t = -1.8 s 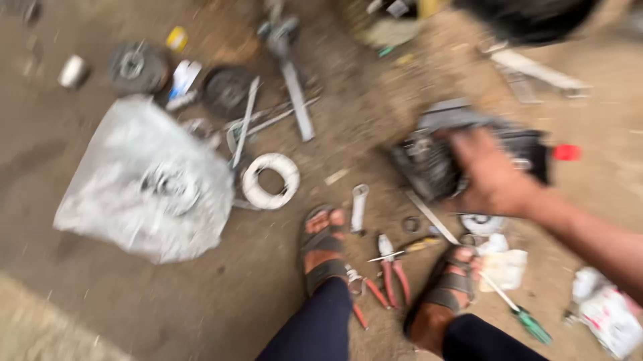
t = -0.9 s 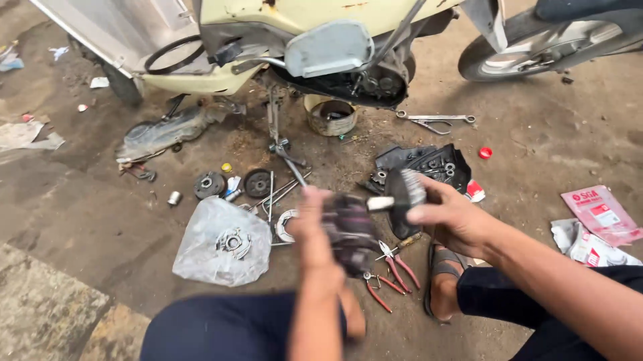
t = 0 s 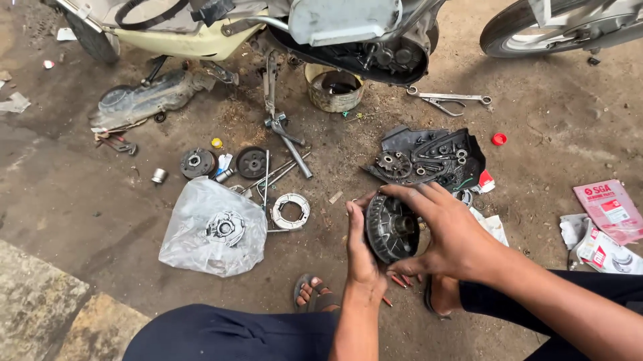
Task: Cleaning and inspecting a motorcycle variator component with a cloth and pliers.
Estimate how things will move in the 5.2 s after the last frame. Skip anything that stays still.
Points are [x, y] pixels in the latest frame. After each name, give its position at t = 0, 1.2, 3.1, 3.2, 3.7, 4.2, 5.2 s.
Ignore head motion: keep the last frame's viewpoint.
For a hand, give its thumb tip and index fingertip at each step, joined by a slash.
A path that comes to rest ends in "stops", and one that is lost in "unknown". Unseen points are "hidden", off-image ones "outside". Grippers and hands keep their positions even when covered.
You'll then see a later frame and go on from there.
round metal variator pulley: [392, 229] [373, 238] [371, 236] [391, 237] [337, 237] [364, 234] [400, 246]
dark purple striped cloth: hidden [483, 220] [419, 209] [404, 202] [452, 202] [387, 241] [438, 194]
left hand: [345, 205]/[378, 197] [311, 220]/[373, 198] [348, 213]/[382, 209] [348, 202]/[390, 201] [280, 214]/[342, 187] [327, 210]/[383, 202] [388, 223]/[413, 223]
right hand: [399, 272]/[382, 183] [504, 171]/[487, 171] [438, 261]/[434, 206] [389, 274]/[385, 213] [495, 188]/[475, 168] [391, 269]/[395, 240] [435, 178]/[434, 162]

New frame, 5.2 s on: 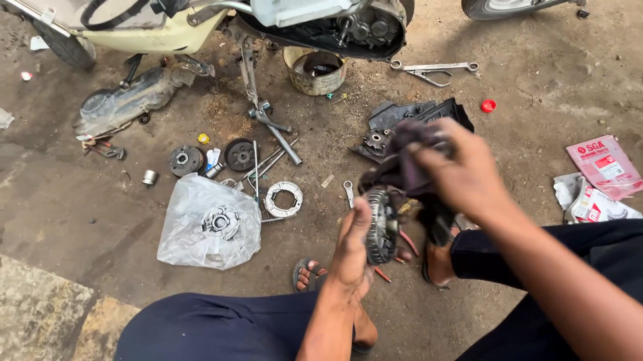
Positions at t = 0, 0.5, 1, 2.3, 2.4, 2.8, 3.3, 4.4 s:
round metal variator pulley: [380, 227] [362, 206] [367, 213] [375, 220] [373, 217] [380, 217] [379, 207] [389, 225]
dark purple striped cloth: [417, 170] [437, 182] [404, 220] [415, 176] [418, 215] [405, 212] [425, 198] [427, 193]
left hand: [362, 205]/[395, 202] [400, 227]/[348, 173] [409, 231]/[370, 173] [410, 236]/[336, 163] [411, 243]/[341, 164] [400, 245]/[361, 172] [408, 247]/[344, 169] [403, 265]/[365, 182]
right hand: [412, 154]/[411, 138] [429, 201]/[420, 165] [405, 237]/[395, 198] [412, 161]/[426, 140] [408, 202]/[405, 182] [393, 193]/[407, 175] [407, 185]/[417, 178] [405, 177]/[402, 181]

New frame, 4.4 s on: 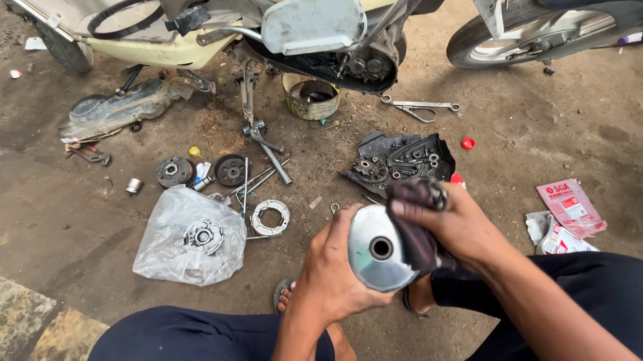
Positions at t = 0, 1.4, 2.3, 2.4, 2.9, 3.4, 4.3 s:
round metal variator pulley: [383, 248] [345, 228] [346, 232] [337, 228] [341, 231] [338, 229] [334, 212]
dark purple striped cloth: [418, 219] [390, 226] [417, 186] [429, 178] [390, 224] [390, 231] [384, 237]
left hand: [396, 288]/[361, 205] [268, 230]/[336, 181] [284, 221]/[330, 188] [274, 218]/[318, 187] [289, 225]/[316, 191] [282, 229]/[313, 192] [271, 229]/[301, 179]
right hand: [398, 203]/[394, 206] [373, 199]/[371, 196] [423, 151]/[431, 146] [489, 124]/[449, 142] [370, 222]/[369, 218] [370, 224]/[371, 212] [375, 224]/[370, 207]

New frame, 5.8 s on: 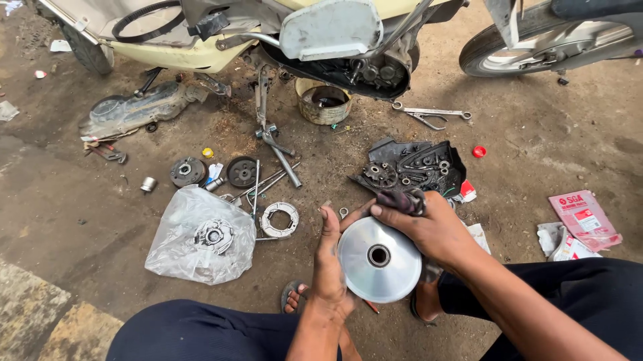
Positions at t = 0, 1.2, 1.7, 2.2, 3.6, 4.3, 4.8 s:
round metal variator pulley: [379, 259] [362, 266] [378, 215] [396, 203] [378, 259] [350, 246] [340, 228]
dark purple striped cloth: [400, 200] [353, 221] [426, 212] [447, 203] [373, 214] [357, 234] [374, 227]
left hand: [323, 209]/[379, 202] [294, 227]/[361, 214] [332, 228]/[361, 208] [289, 211]/[317, 230] [338, 225]/[386, 211] [311, 216]/[329, 196] [297, 215]/[340, 194]
right hand: [377, 212]/[377, 219] [355, 271]/[345, 203] [414, 205]/[388, 190] [438, 206]/[424, 182] [367, 225]/[378, 201] [348, 261]/[347, 204] [379, 253]/[366, 214]

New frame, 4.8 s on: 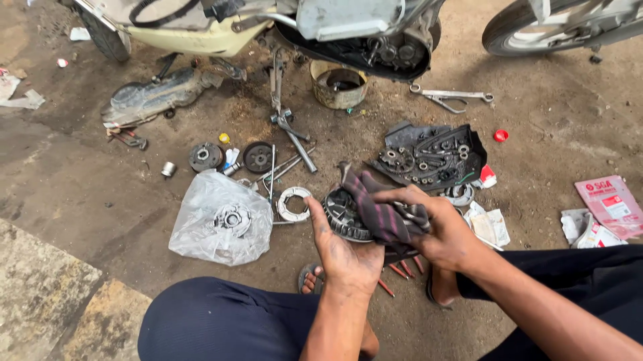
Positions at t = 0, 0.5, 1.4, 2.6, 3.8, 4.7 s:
round metal variator pulley: [352, 214] [349, 209] [352, 217] [389, 241] [387, 250] [377, 243]
dark purple striped cloth: [386, 213] [386, 207] [389, 221] [425, 200] [418, 229] [437, 225]
left hand: [308, 201]/[352, 180] [317, 211]/[331, 189] [306, 201]/[353, 184] [349, 205]/[382, 201] [358, 224]/[403, 213] [325, 207]/[386, 204]
right hand: [391, 238]/[378, 200] [361, 238]/[394, 221] [370, 269]/[378, 179] [418, 202]/[431, 179] [425, 222]/[411, 203] [421, 221]/[421, 200]

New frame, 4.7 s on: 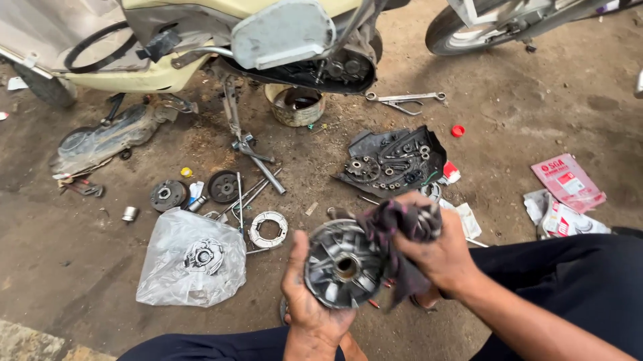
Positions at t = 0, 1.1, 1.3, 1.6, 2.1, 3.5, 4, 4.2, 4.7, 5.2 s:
round metal variator pulley: [345, 264] [352, 263] [355, 256] [362, 258] [359, 245] [359, 260] [329, 254] [311, 245] [303, 241] [297, 245]
dark purple striped cloth: [404, 236] [348, 248] [351, 244] [354, 238] [363, 225] [390, 204] [401, 246] [406, 281] [457, 171] [468, 177]
left hand: [287, 235]/[350, 222] [319, 234]/[348, 216] [333, 233]/[359, 219] [328, 233]/[355, 213] [332, 229]/[363, 213] [295, 231]/[364, 220] [272, 232]/[314, 204] [238, 248]/[298, 201] [243, 238]/[283, 194] [225, 240]/[296, 204]
right hand: [388, 233]/[386, 212] [366, 322]/[325, 268] [361, 313]/[326, 262] [375, 299]/[331, 254] [356, 262]/[347, 241] [374, 220]/[377, 190] [393, 252]/[378, 221] [424, 284]/[399, 260] [513, 127]/[448, 140] [494, 162]/[478, 148]

